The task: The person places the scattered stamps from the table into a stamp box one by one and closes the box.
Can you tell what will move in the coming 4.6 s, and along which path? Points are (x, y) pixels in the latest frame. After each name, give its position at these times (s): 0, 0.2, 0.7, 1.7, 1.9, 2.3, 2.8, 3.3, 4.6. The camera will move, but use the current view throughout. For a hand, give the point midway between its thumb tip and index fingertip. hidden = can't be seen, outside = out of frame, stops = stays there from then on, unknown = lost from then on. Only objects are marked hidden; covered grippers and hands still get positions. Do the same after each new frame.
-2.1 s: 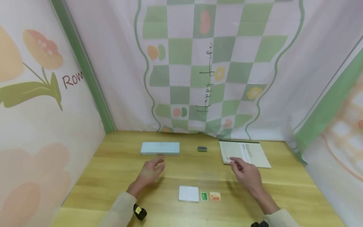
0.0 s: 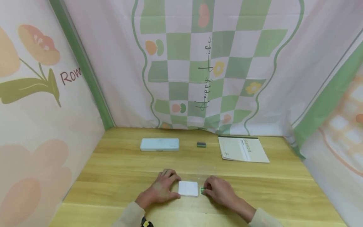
green stamp: (202, 190) (202, 190) (202, 190) (202, 189) (203, 189) (202, 184) (196, 181) (190, 185) (182, 186)
right hand: (211, 190) (211, 191) (210, 189) (210, 190) (210, 191) (210, 185) (204, 181) (198, 181) (193, 184)

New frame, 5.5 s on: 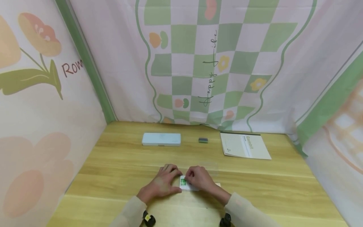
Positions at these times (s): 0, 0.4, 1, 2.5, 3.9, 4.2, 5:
right hand: (194, 178) (193, 180) (193, 181) (214, 178) (224, 186) stops

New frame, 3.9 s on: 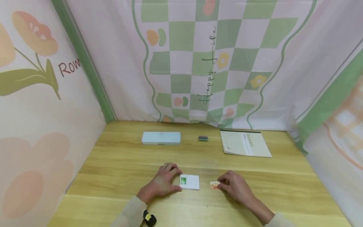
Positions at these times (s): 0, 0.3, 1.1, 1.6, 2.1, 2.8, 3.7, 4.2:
orange stamp: (215, 185) (214, 185) (214, 185) (213, 186) (209, 187) (210, 186) (210, 182) (201, 180)
right hand: (225, 184) (225, 185) (225, 186) (224, 187) (222, 185) (220, 187) (221, 180) (213, 178)

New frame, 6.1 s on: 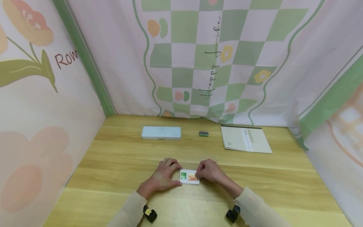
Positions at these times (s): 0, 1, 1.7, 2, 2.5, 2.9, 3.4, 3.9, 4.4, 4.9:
clear plastic box lid: (208, 161) (208, 161) (208, 161) (208, 161) (208, 161) (208, 161) (208, 161) (207, 162) (198, 168) (189, 175)
right hand: (204, 174) (204, 173) (205, 173) (205, 173) (205, 173) (211, 162) (217, 163) (217, 163) (207, 169) (199, 175)

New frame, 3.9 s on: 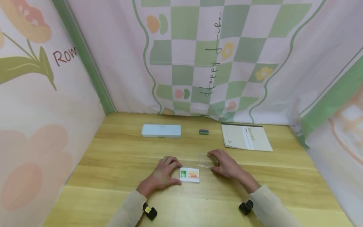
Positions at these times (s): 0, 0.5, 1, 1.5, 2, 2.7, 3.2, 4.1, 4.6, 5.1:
clear plastic box lid: (207, 160) (198, 166) (189, 173) stops
right hand: (217, 161) (207, 167) (199, 173) stops

